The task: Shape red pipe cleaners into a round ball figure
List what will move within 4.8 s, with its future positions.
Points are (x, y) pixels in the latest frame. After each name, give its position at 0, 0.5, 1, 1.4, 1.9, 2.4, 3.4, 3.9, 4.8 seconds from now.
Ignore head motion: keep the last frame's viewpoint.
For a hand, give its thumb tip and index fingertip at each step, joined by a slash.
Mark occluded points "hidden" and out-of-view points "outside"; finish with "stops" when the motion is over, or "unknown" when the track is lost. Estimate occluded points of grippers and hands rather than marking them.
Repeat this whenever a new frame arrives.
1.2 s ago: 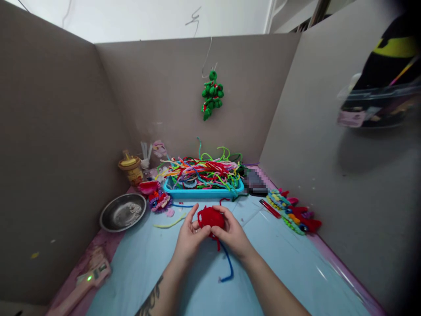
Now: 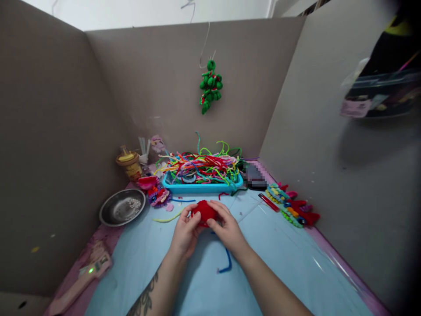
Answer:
left hand: (200, 213)/(197, 206) (199, 213)/(194, 205) (201, 214)/(193, 205) (201, 213)/(193, 204) (202, 214)/(195, 205) (203, 215)/(196, 205) (204, 216)/(197, 204) (206, 215)/(196, 204) (208, 218)/(202, 208)
right hand: (209, 220)/(207, 204) (212, 218)/(210, 221) (214, 216)/(212, 214) (215, 216)/(214, 219) (214, 212)/(216, 214) (211, 217)/(212, 219) (214, 217)/(215, 218) (217, 213)/(213, 212) (214, 211)/(214, 212)

